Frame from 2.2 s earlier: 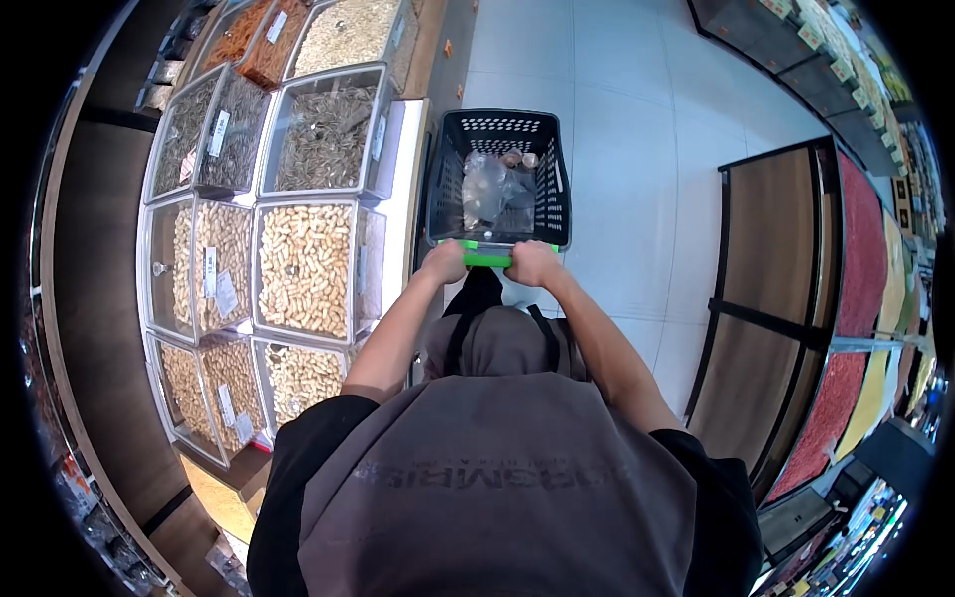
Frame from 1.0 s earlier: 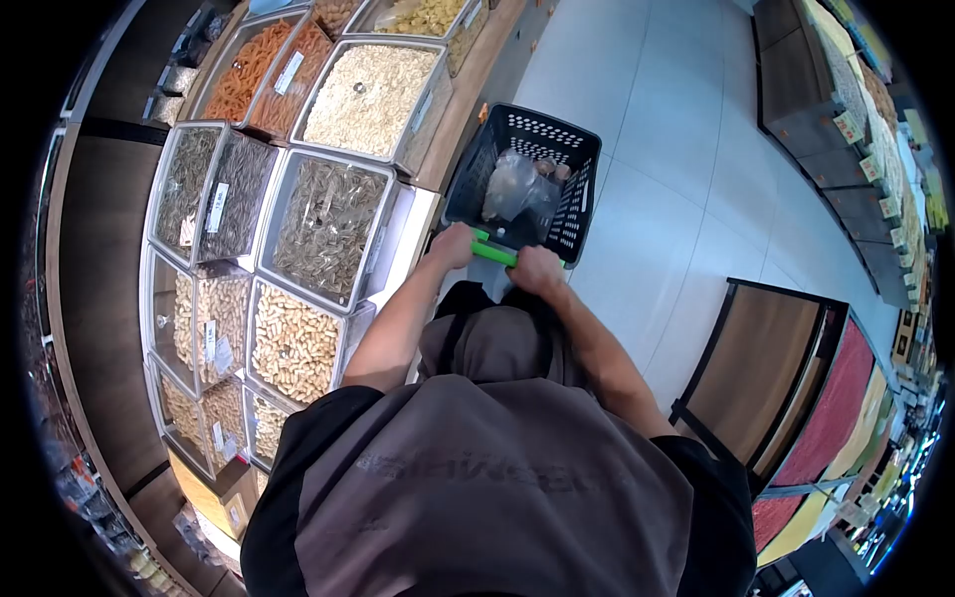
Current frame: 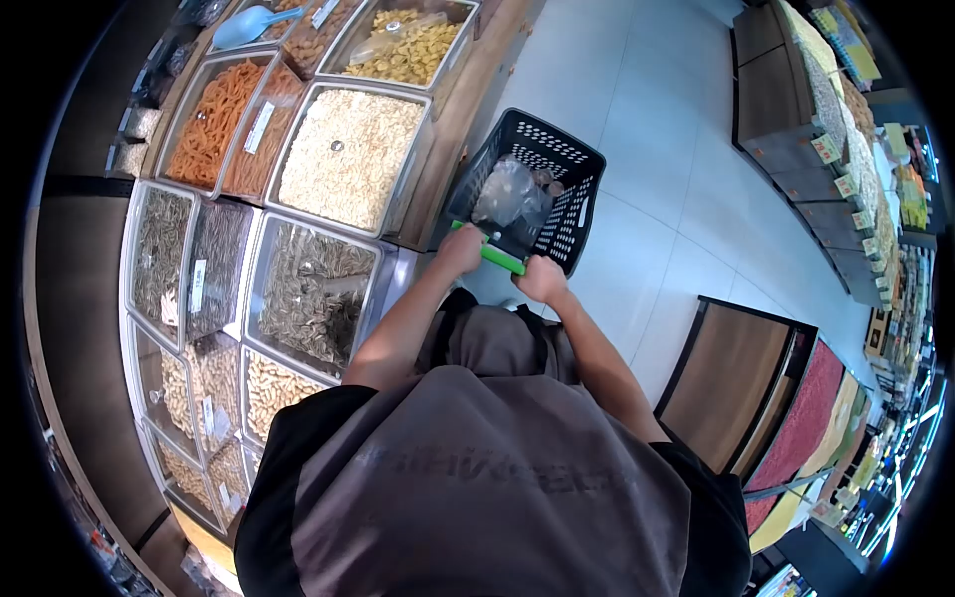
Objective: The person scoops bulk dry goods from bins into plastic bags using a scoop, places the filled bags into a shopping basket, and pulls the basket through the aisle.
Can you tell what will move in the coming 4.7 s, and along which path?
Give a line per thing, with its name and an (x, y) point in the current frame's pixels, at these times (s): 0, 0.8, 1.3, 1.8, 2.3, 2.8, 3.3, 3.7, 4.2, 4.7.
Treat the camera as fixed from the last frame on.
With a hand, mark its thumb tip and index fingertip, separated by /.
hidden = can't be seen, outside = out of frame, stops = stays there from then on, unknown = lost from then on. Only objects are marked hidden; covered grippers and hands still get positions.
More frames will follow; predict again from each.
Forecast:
black shopping basket with green handle: (527, 194) (551, 146) (557, 130) (560, 120) (556, 126) (540, 134) (535, 148) stops
left hand: (473, 250)/(480, 246) (509, 171)/(510, 153) (543, 173)/(527, 163) (531, 139)/(513, 120) (491, 110)/(484, 111) (477, 92)/(463, 97) (582, 183)/(575, 186) (585, 190)/(580, 193) (618, 292)/(615, 290) (663, 277)/(654, 282)
right hand: (517, 275)/(527, 275) (544, 198)/(556, 202) (528, 143)/(539, 151) (500, 106)/(508, 121) (473, 82)/(484, 100) (580, 152)/(586, 160) (661, 215)/(666, 225) (650, 186)/(655, 189) (623, 190)/(627, 193) (675, 224)/(674, 226)

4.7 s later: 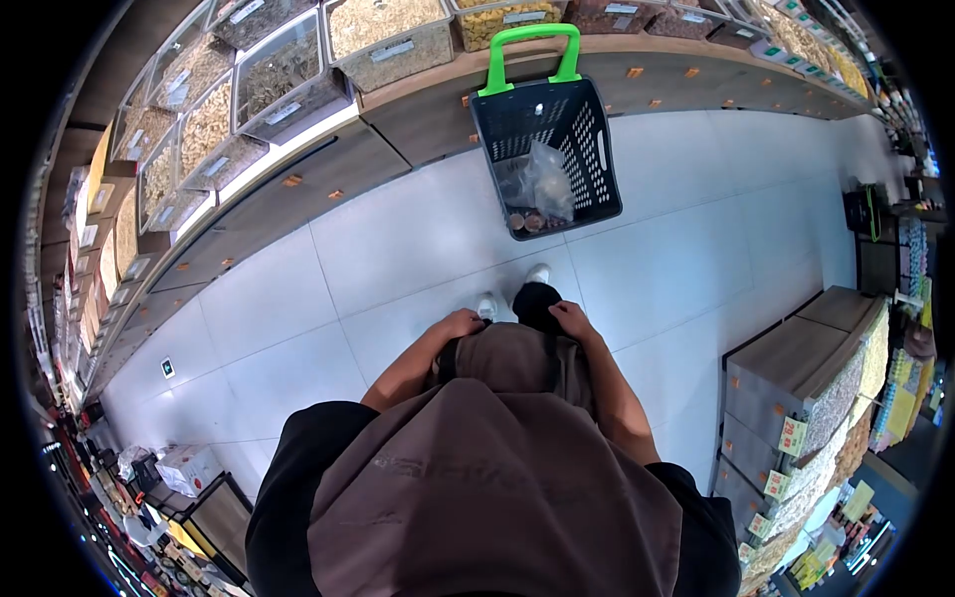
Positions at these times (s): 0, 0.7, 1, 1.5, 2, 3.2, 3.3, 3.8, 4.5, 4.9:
plastic bag for sunflower seeds: hidden hidden hidden (524, 161) (524, 161) (523, 162) (525, 167) (511, 132) stops
plastic bag of oats: (549, 179) (549, 179) (549, 179) (549, 179) (549, 179) (555, 190) (558, 187) (571, 192) (552, 157) (544, 167)
left hand: (484, 324)/(479, 322) (482, 284)/(481, 289) (487, 289)/(485, 293) (520, 231)/(519, 238) (548, 186)/(532, 185) (527, 194)/(507, 186) (528, 194)/(513, 189) (513, 131)/(516, 140) (502, 147)/(506, 154) (508, 152)/(511, 160)
right hand: (549, 305)/(550, 308) (591, 288)/(592, 294) (598, 278)/(600, 282) (604, 218)/(605, 221) (569, 171)/(568, 158) (573, 201)/(578, 203) (574, 199)/(579, 204) (588, 199)/(590, 206) (560, 151)/(559, 157) (562, 178)/(568, 167)

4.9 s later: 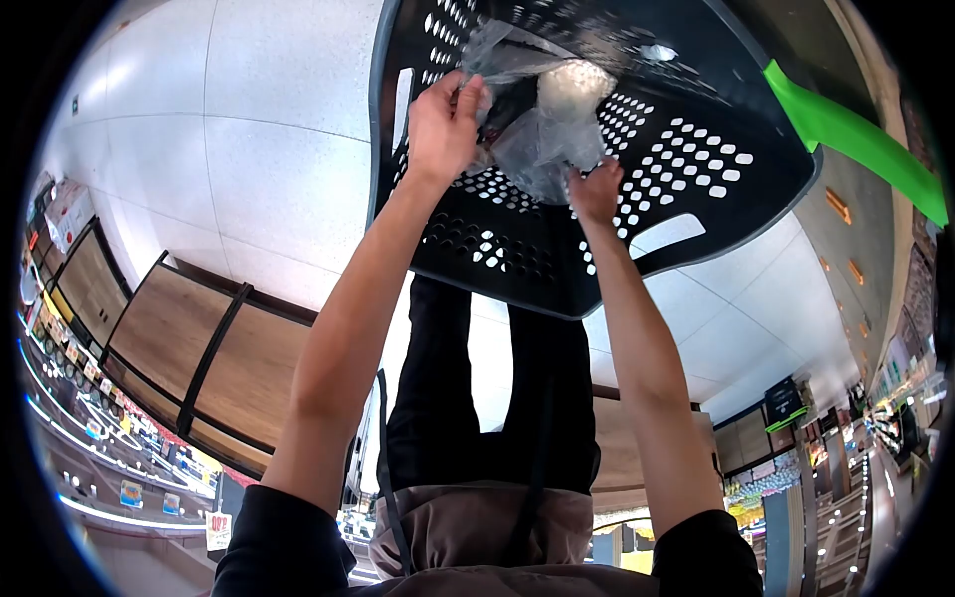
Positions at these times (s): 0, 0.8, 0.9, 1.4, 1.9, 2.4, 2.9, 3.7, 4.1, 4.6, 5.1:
plastic bag for sunflower seeds: (507, 63) outside hidden (236, 536) (89, 462) hidden hidden hidden hidden hidden hidden
left hand: (482, 80)/(480, 97) outside outside outside (114, 494)/(102, 479) unknown
right hand: (570, 169)/(600, 159) (540, 407)/(531, 384) (517, 448)/(513, 430) (349, 371)/(348, 348) (92, 458)/(83, 435) unknown

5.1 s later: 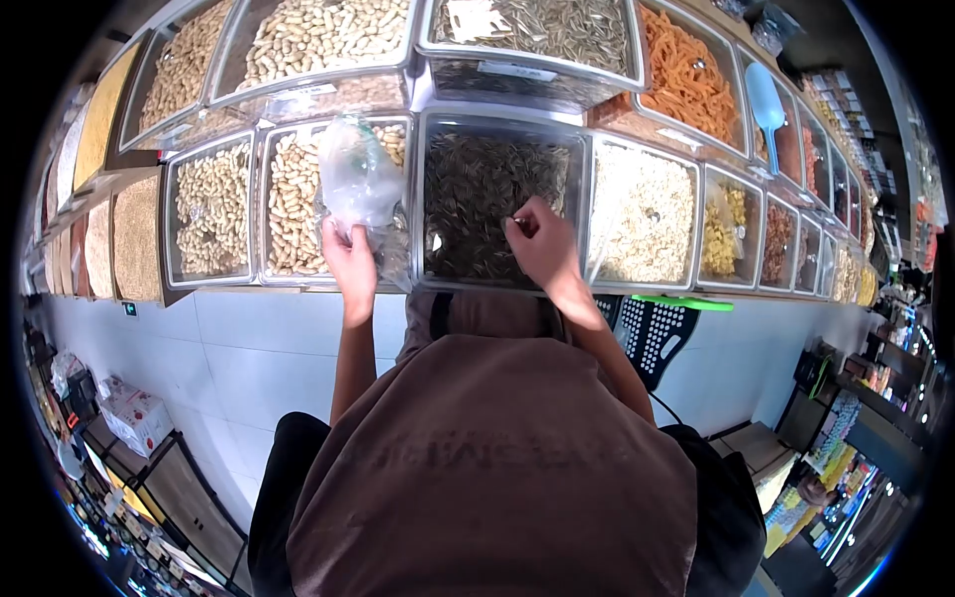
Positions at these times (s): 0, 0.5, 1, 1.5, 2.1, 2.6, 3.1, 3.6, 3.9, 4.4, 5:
plastic bag for sunflower seeds: (366, 194) (340, 185) (319, 182) (290, 219) (538, 261) (520, 215) (520, 216) (505, 218) (510, 193) (502, 192) (493, 169)
clear bin lid with knob: (504, 206) (668, 237) (672, 223) (666, 215) (666, 224) stops
left hand: (355, 222)/(353, 213) (358, 224)/(342, 217) (371, 220)/(346, 218) (336, 255)/(337, 241) (555, 258)/(555, 248) (495, 222)/(493, 221) (476, 220)/(471, 204) (425, 225)/(421, 223) (420, 189)/(416, 185) (349, 182)/(347, 176) (229, 264)/(210, 260)
right hand: (514, 222)/(524, 220) (679, 249)/(684, 252) (680, 230)/(685, 229) (678, 213)/(689, 207) (677, 286)/(630, 231) (570, 232)/(549, 227) (580, 212)/(579, 198) (587, 222)/(592, 220) (606, 223)/(609, 216) (695, 234)/(700, 224) (742, 232)/(758, 220)

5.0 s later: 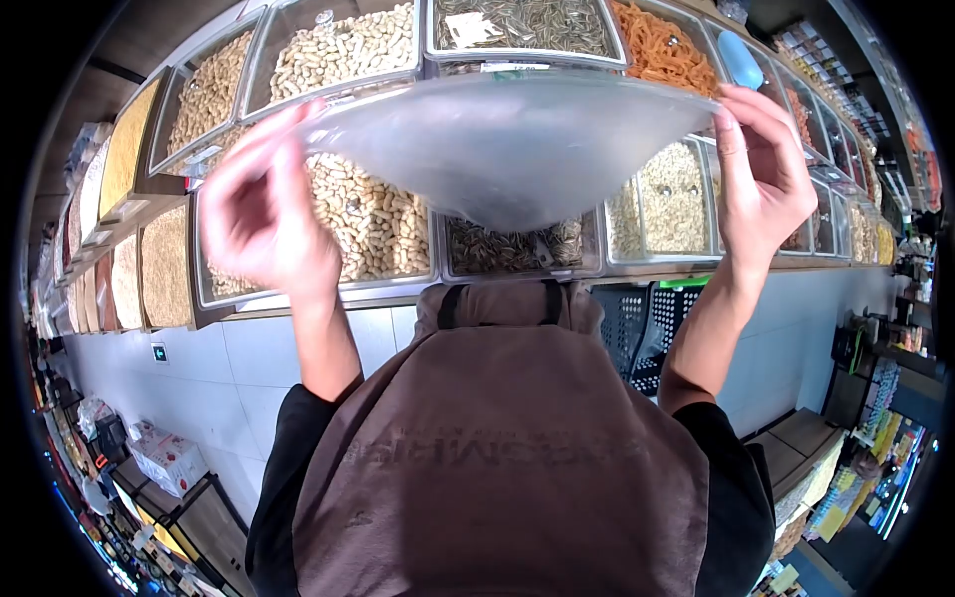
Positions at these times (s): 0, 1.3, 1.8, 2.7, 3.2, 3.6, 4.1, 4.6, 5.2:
plastic bag for sunflower seeds: (507, 146) (336, 193) stops
clear bin lid with knob: (679, 197) (640, 200) (518, 196) stops
left hand: (295, 148)/(279, 142) (429, 238)/(414, 199) (463, 244)/(438, 205) (467, 249)/(458, 211) (513, 299)/(507, 268) (561, 394)/(557, 384) (614, 402)/(603, 400) (653, 390)/(638, 389) (657, 415)/(650, 410)
right hand: (717, 113)/(725, 98) (642, 209)/(645, 203) (520, 190)/(529, 185) (533, 254)/(538, 241) (593, 402)/(600, 398) (582, 482)/(580, 485) (607, 466)/(603, 469) (672, 431)/(667, 433) (698, 413)/(695, 413)

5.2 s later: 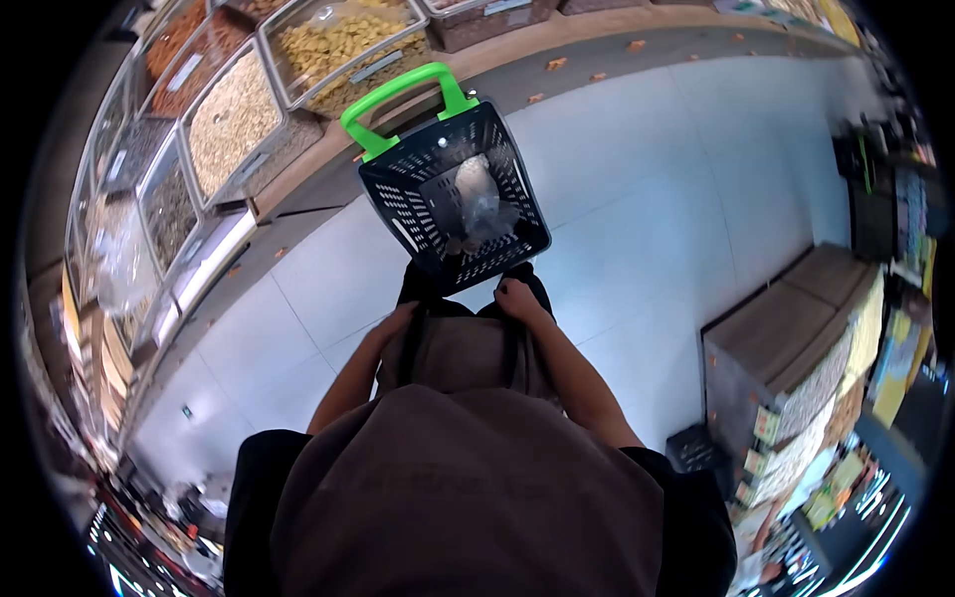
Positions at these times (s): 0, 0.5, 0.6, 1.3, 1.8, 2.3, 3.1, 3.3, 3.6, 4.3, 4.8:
left hand: (423, 311)/(427, 305) (469, 347)/(468, 330) (475, 348)/(476, 331) (506, 328)/(498, 330) (532, 327)/(529, 326) (512, 305)/(511, 307) (472, 240)/(477, 244) (476, 234)/(474, 241) (487, 224)/(482, 238) (492, 235)/(494, 238) (501, 223)/(496, 230)
right hand: (497, 290)/(501, 291) (585, 272)/(592, 273) (580, 265)/(587, 266) (563, 279)/(568, 277) (610, 209)/(615, 215) (552, 229)/(557, 226) (499, 209)/(506, 208) (501, 211)/(503, 208) (507, 221)/(500, 212) (508, 235)/(512, 233) (506, 241)/(511, 239)

